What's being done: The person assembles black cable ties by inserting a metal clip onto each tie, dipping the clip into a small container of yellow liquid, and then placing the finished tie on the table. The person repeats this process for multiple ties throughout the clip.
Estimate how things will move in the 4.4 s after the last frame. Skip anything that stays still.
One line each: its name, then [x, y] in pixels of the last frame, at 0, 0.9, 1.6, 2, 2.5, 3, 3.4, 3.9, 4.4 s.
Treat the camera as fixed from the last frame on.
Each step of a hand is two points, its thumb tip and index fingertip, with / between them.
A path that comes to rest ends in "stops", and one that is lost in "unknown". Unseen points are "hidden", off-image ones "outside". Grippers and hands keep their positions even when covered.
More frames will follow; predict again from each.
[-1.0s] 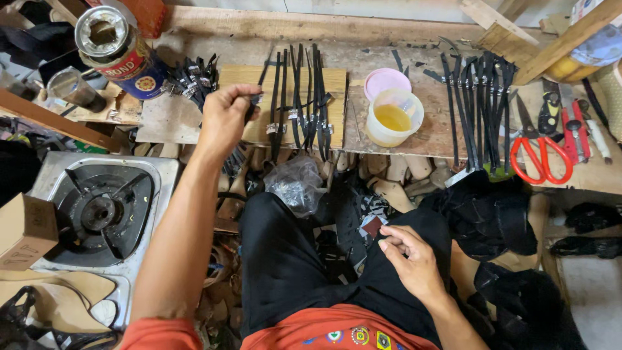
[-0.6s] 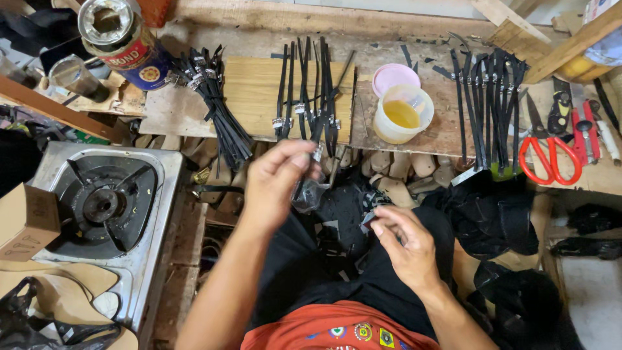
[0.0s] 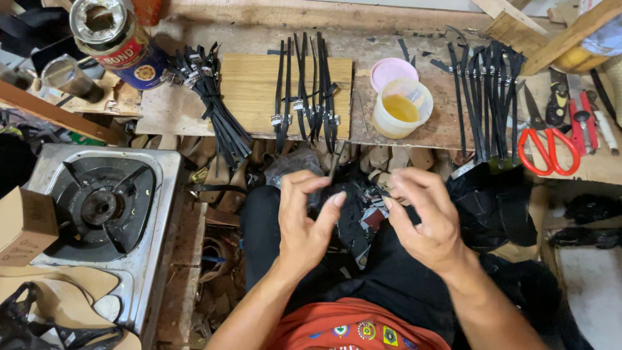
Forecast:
black strap with metal clip: [328, 183] [369, 203] [354, 218] [345, 227] [343, 233] [350, 242] stops
left hand: [342, 201]/[332, 182] [361, 203]/[376, 197] [361, 200]/[362, 195] [354, 203]/[356, 191] [350, 204]/[357, 185] [357, 213]/[366, 190] [361, 220]/[370, 190] [356, 224]/[369, 195] [353, 218]/[366, 192]
right hand: [389, 200]/[392, 178] [393, 186]/[378, 153] [392, 145]/[391, 116] [382, 134]/[397, 109] [402, 155]/[408, 143] [377, 201]/[366, 185] [382, 193]/[369, 184] [391, 190]/[380, 180] [384, 202]/[373, 196]

